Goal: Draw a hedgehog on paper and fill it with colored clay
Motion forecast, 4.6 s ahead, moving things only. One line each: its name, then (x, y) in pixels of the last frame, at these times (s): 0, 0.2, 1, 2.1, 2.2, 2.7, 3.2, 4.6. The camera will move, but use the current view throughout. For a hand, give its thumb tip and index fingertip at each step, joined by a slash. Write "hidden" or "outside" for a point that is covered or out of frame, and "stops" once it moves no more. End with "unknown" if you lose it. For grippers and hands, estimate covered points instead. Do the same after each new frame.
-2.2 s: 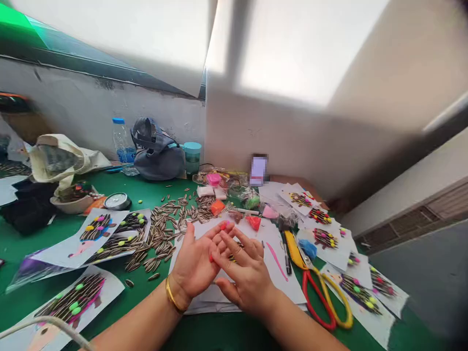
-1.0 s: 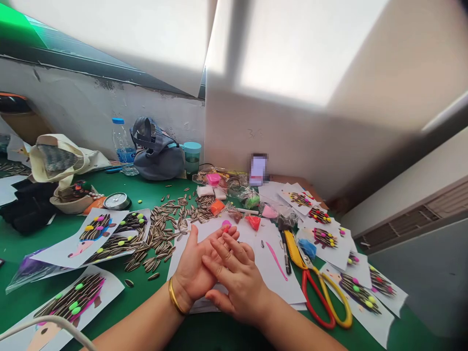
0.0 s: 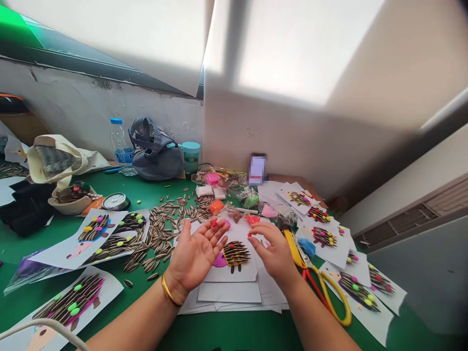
small red clay ball: (249, 235) (250, 240) (241, 243) (240, 243) (240, 243) hidden hidden hidden
small red clay ball: (214, 223) (210, 223) (212, 225) (212, 226) (213, 226) (221, 234) (231, 245) (211, 259)
left hand: (190, 219)/(216, 217) (188, 219)/(210, 216) (191, 220)/(213, 218) (192, 220)/(214, 219) (193, 219)/(214, 219) (221, 234)/(220, 233) (229, 236)/(236, 235) (197, 222)/(226, 221)
right hand: (252, 237)/(249, 235) (252, 239)/(249, 239) (246, 244)/(241, 245) (244, 244)/(241, 245) (244, 244)/(241, 246) (243, 243)/(236, 238) (236, 250)/(232, 250) (210, 289)/(208, 253)

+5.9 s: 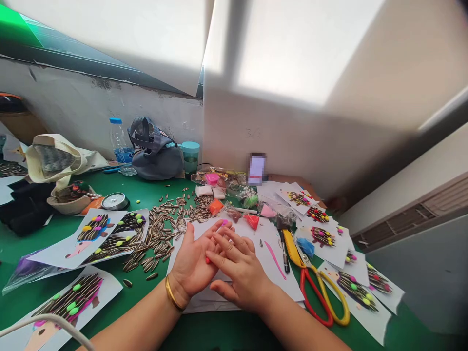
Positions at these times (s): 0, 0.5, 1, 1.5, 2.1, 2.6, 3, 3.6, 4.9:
small red clay ball: (208, 259) (213, 273) (239, 251) (234, 254) stops
left hand: (194, 221)/(223, 220) (203, 224)/(230, 224) (185, 216)/(207, 214) (188, 217)/(209, 216) (188, 217)/(208, 216) (189, 217)/(208, 217) (193, 218)/(209, 219) (206, 226)/(206, 229) (208, 224)/(208, 228)
right hand: (209, 289)/(206, 255) (217, 270)/(214, 269) (243, 251)/(240, 253) (237, 253)/(233, 252) (236, 252)/(233, 252) (235, 253)/(232, 251) (241, 243)/(238, 245) (258, 206)/(252, 202) (215, 206)/(209, 199)

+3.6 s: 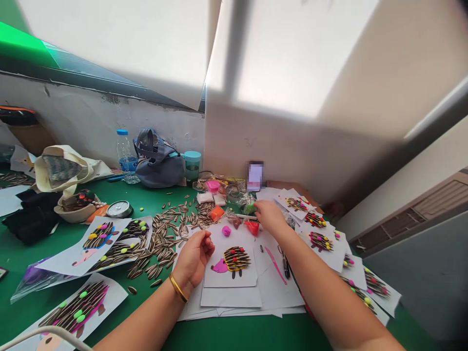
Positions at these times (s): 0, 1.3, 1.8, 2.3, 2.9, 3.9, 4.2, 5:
orange clay packet: (216, 213) (212, 208) (237, 243) (241, 255) (238, 254) (233, 246) (232, 244) (240, 248)
left hand: (208, 232)/(208, 235) (210, 230)/(210, 234) (229, 242)/(225, 245) (235, 249)/(232, 258) (232, 250)/(232, 250) (235, 256)/(231, 264) (234, 257)/(231, 265) (232, 254)/(229, 261)
right hand: (258, 212)/(252, 208) (217, 212)/(211, 205) (239, 257)/(236, 235) (234, 265)/(236, 239) (234, 262)/(232, 245) (228, 265)/(235, 265) (236, 259)/(235, 265) (249, 251)/(250, 259)

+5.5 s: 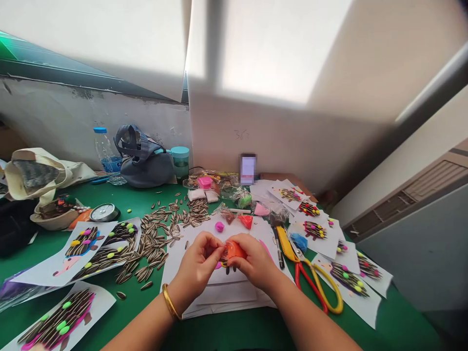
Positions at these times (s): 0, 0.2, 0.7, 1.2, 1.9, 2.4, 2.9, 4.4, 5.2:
orange clay packet: (233, 251) (234, 251) (234, 255) (234, 257) (235, 250) (239, 238) (241, 224) (239, 228) (239, 228)
left hand: (223, 248)/(220, 251) (222, 252)/(226, 251) (229, 258)/(234, 250) (224, 261)/(231, 255) (226, 252)/(234, 244) (215, 236)/(215, 229) (219, 239)/(219, 234) (187, 231)/(223, 229) (186, 228)/(224, 226)
right hand: (227, 264)/(225, 246) (231, 261)/(225, 250) (230, 261)/(230, 266) (233, 261)/(230, 265) (231, 251)/(231, 255) (241, 239)/(238, 231) (251, 232)/(242, 220) (199, 337)/(195, 262) (201, 303)/(203, 248)

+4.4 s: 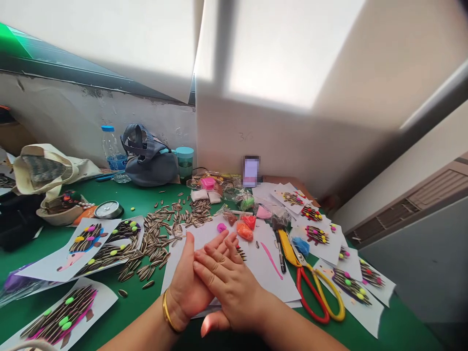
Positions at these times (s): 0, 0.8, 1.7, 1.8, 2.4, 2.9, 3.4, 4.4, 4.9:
small orange clay piece: hidden hidden (216, 259) (218, 261) (226, 251) (230, 257) (245, 252) stops
left hand: (191, 230)/(227, 230) (191, 228)/(228, 227) (201, 229)/(233, 228) (203, 229)/(233, 229) (227, 243)/(233, 247) (232, 251)/(232, 263) (224, 271)/(221, 242) (221, 280)/(221, 248) (226, 262)/(220, 247)
right hand: (202, 337)/(199, 261) (204, 304)/(207, 248) (222, 262)/(217, 262) (223, 262)/(219, 256) (233, 257)/(228, 238) (232, 260)/(231, 259) (249, 255)/(246, 255) (247, 252)/(246, 248) (303, 245)/(301, 241)

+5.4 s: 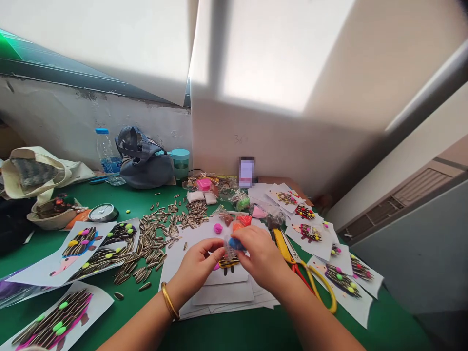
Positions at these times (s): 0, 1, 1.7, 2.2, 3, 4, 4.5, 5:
blue clay packet: (235, 243) (234, 249) (235, 252) (234, 254) (235, 249) (251, 230) (264, 234) (276, 250)
left hand: (225, 248)/(228, 244) (224, 253)/(227, 249) (222, 256)/(229, 251) (224, 256)/(227, 253) (221, 249)/(224, 247) (220, 247)/(220, 247) (224, 245)/(224, 240) (230, 251)/(243, 265)
right hand: (241, 249)/(231, 240) (231, 258)/(230, 241) (230, 259)/(228, 243) (231, 257)/(228, 245) (236, 249)/(233, 239) (251, 232)/(250, 223) (261, 232)/(253, 219) (236, 259)/(232, 258)

